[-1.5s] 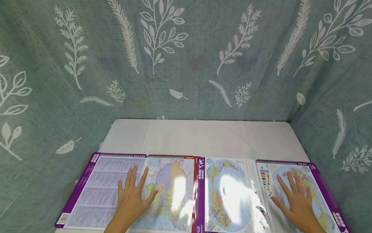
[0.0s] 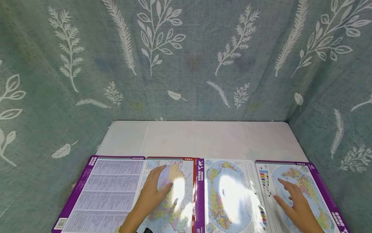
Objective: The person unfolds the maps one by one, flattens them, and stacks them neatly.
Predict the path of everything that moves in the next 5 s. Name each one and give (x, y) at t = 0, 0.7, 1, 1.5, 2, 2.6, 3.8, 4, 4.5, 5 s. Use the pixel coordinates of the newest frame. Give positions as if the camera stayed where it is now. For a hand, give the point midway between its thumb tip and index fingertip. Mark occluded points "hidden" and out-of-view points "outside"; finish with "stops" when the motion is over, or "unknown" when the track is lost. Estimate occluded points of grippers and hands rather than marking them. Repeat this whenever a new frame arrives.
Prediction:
left hand: (162, 174) (172, 175) (176, 175) (184, 176) (191, 182) stops
right hand: (267, 186) (262, 185) (260, 186) (257, 188) (255, 190) (253, 194) (251, 193) (251, 192) (250, 191) (251, 188)

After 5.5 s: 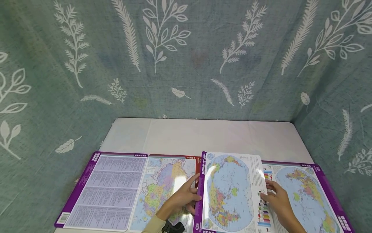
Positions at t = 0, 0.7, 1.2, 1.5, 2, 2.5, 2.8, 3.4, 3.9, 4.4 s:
purple-edged folding world map: (233, 192) (232, 188) (230, 182) (228, 179) (227, 175) (226, 170) (226, 167) (223, 161) (222, 158) (220, 154)
left hand: (194, 184) (190, 179) (188, 174) (187, 172) (185, 168) (184, 164) (184, 162) (182, 158) (181, 155) (179, 151)
right hand: (255, 186) (256, 181) (254, 182) (253, 180) (252, 177) (252, 172) (251, 169) (249, 163) (247, 160) (245, 156)

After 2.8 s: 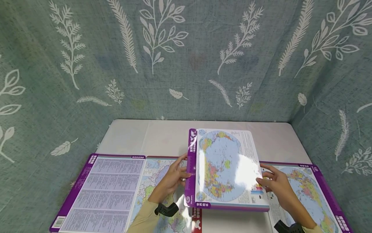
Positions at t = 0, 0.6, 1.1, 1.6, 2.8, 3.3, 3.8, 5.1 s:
purple-edged folding world map: (224, 168) (221, 162) (220, 159) (218, 155) (214, 146) (214, 143) (212, 141) (214, 133)
left hand: (182, 163) (180, 159) (179, 157) (177, 153) (174, 145) (173, 143) (170, 141) (166, 136)
right hand: (250, 170) (247, 164) (245, 160) (243, 156) (240, 147) (240, 145) (239, 143) (244, 135)

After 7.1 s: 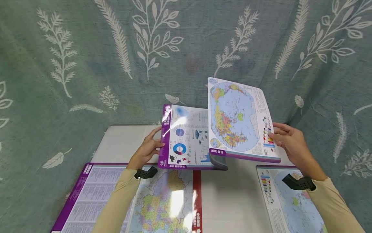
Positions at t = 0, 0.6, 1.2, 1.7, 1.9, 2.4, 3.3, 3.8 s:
left hand: (157, 135) (153, 134) (148, 132) (144, 131) (143, 131) (141, 132) (133, 132) (132, 132)
right hand: (263, 128) (266, 127) (273, 128) (278, 127) (279, 128) (280, 129) (284, 133) (288, 133)

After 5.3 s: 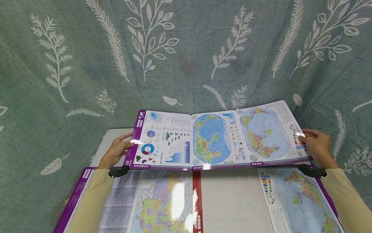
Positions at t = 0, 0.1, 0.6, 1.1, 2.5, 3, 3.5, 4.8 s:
purple-edged folding world map: (217, 138) (217, 138) (216, 141) (216, 144) (214, 149) stops
left hand: (127, 137) (127, 138) (127, 140) (128, 142) (131, 152) (132, 153) (131, 153) (126, 158)
right hand: (292, 133) (291, 134) (288, 138) (287, 141) (278, 153) (277, 155) (276, 154) (265, 154)

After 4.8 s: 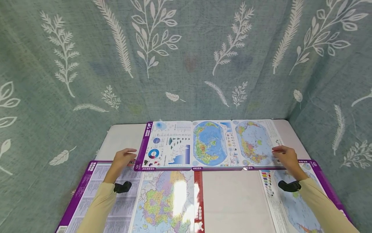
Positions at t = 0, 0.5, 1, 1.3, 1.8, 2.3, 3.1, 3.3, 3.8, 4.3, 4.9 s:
left hand: (130, 152) (130, 157) (129, 161) (129, 164) (130, 169) (129, 176) (132, 182) (133, 183) (135, 183) (135, 185) (136, 188)
right hand: (266, 149) (259, 151) (252, 154) (246, 156) (238, 161) (228, 166) (214, 176) (210, 179) (201, 184) (200, 185) (200, 188)

